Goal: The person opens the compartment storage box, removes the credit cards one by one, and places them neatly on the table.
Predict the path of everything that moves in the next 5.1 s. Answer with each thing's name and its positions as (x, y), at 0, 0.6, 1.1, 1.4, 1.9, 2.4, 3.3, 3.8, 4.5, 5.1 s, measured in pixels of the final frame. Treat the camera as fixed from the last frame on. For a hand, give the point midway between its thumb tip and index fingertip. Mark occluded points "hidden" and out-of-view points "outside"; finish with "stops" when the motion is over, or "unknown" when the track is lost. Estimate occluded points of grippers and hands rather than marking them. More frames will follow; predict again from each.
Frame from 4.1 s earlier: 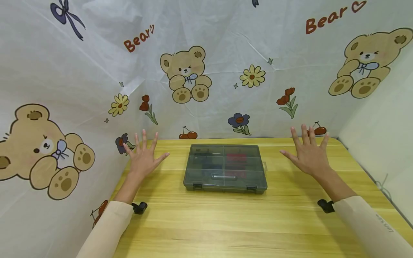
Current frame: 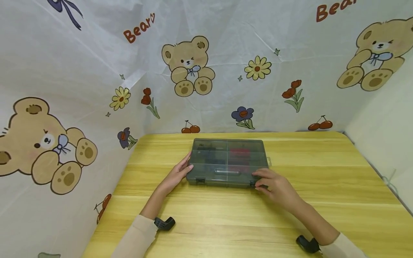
right hand: (259, 189) (248, 189) (230, 187) (219, 187) (208, 186) (204, 184) stops

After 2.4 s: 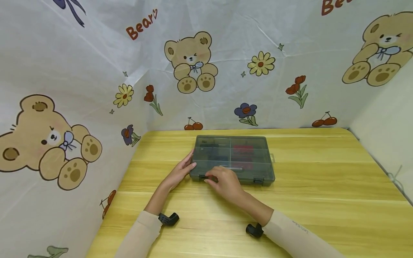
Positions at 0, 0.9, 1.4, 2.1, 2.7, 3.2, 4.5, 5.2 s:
right hand: (207, 181) (206, 180) (206, 179) (207, 178) (207, 181) (207, 182) (231, 166) (270, 151)

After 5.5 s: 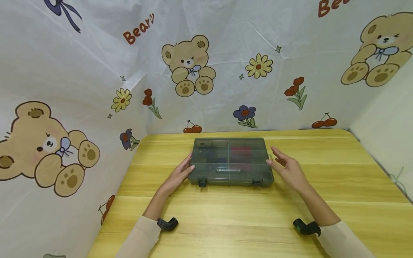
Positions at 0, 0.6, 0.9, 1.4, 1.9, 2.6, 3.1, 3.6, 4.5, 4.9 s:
left hand: (195, 159) (195, 159) (194, 159) (195, 159) (190, 155) (191, 153) (191, 151) (193, 148) (193, 148) (192, 144)
right hand: (273, 154) (271, 157) (270, 160) (271, 160) (275, 157) (274, 155) (274, 152) (274, 148) (274, 147) (274, 142)

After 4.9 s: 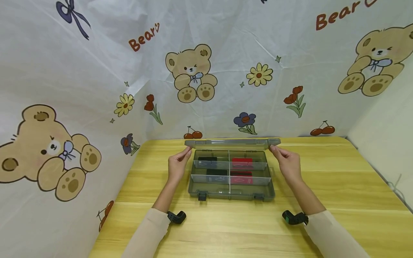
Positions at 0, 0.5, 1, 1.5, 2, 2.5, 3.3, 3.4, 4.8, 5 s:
gray translucent compartment storage box: (231, 169) (231, 165) (232, 166) (232, 162) (232, 160) (232, 162) (232, 167) (232, 168) (233, 174) (233, 175)
left hand: (193, 150) (194, 147) (193, 148) (194, 148) (195, 150) (196, 154) (196, 156) (196, 156) (196, 160) (196, 160)
right hand: (275, 147) (274, 144) (275, 142) (274, 142) (273, 146) (270, 147) (269, 150) (269, 150) (269, 154) (269, 155)

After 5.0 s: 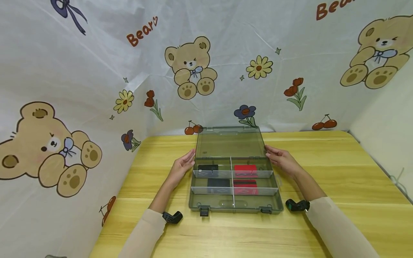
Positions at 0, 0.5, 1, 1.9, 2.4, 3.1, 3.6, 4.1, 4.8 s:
red credit card with black stripe: (246, 171) (246, 171) (246, 171) (246, 171) (246, 171) (246, 171) (246, 171) (246, 171) (236, 166)
left hand: (197, 156) (197, 157) (196, 159) (194, 162) (195, 166) stops
right hand: (270, 150) (270, 151) (271, 151) (276, 153) (273, 154) (265, 155) (261, 157) stops

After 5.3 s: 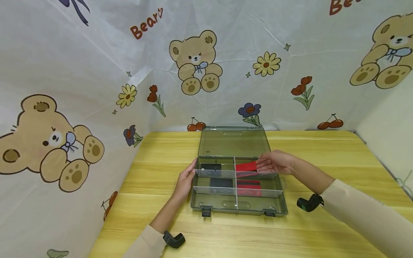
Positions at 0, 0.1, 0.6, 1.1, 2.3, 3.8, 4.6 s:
red credit card with black stripe: (247, 168) (247, 168) (247, 168) (247, 166) (255, 159) (284, 153) (301, 156)
right hand: (261, 160) (260, 161) (257, 163) (257, 163) (269, 155) (301, 152) (318, 154)

